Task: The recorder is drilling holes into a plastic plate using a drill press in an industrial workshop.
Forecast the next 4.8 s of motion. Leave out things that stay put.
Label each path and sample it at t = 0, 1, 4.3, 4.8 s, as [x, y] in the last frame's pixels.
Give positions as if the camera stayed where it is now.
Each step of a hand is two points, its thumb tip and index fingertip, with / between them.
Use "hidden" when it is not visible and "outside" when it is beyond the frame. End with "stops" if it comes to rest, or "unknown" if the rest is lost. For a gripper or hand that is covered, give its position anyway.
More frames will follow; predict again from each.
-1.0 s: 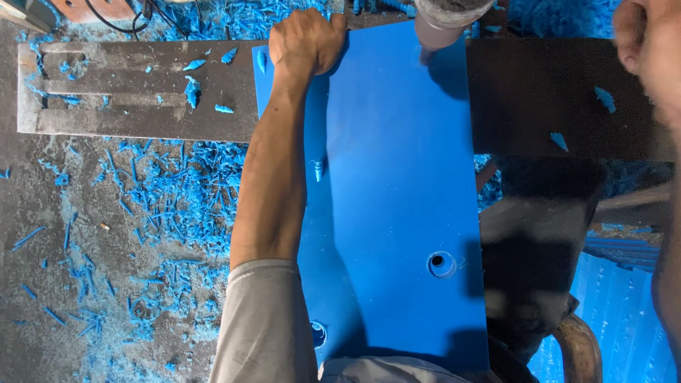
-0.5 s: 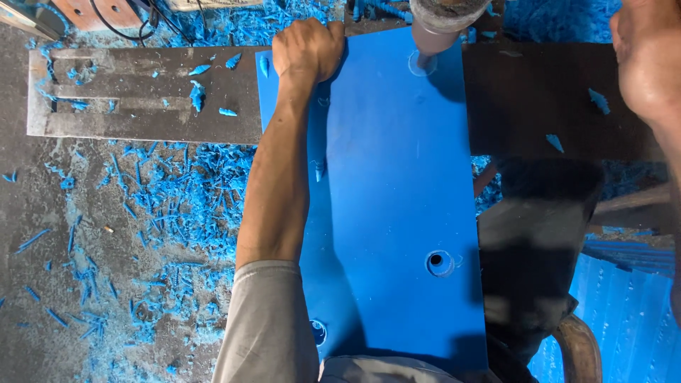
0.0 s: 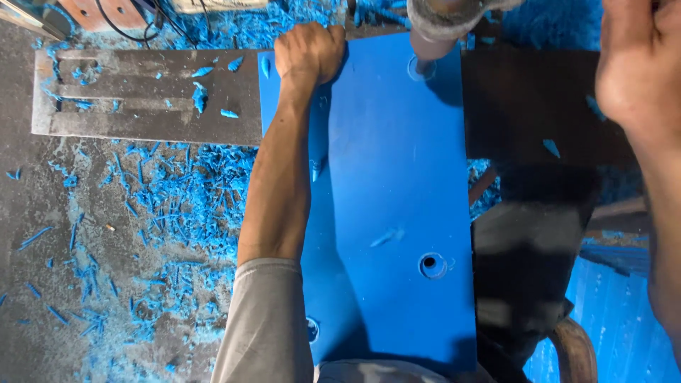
left hand: [332, 24]/[319, 44] [329, 23]/[315, 43] [327, 33]/[314, 54] [331, 41]/[317, 59]
right hand: outside/[603, 43] outside/[605, 24] unknown

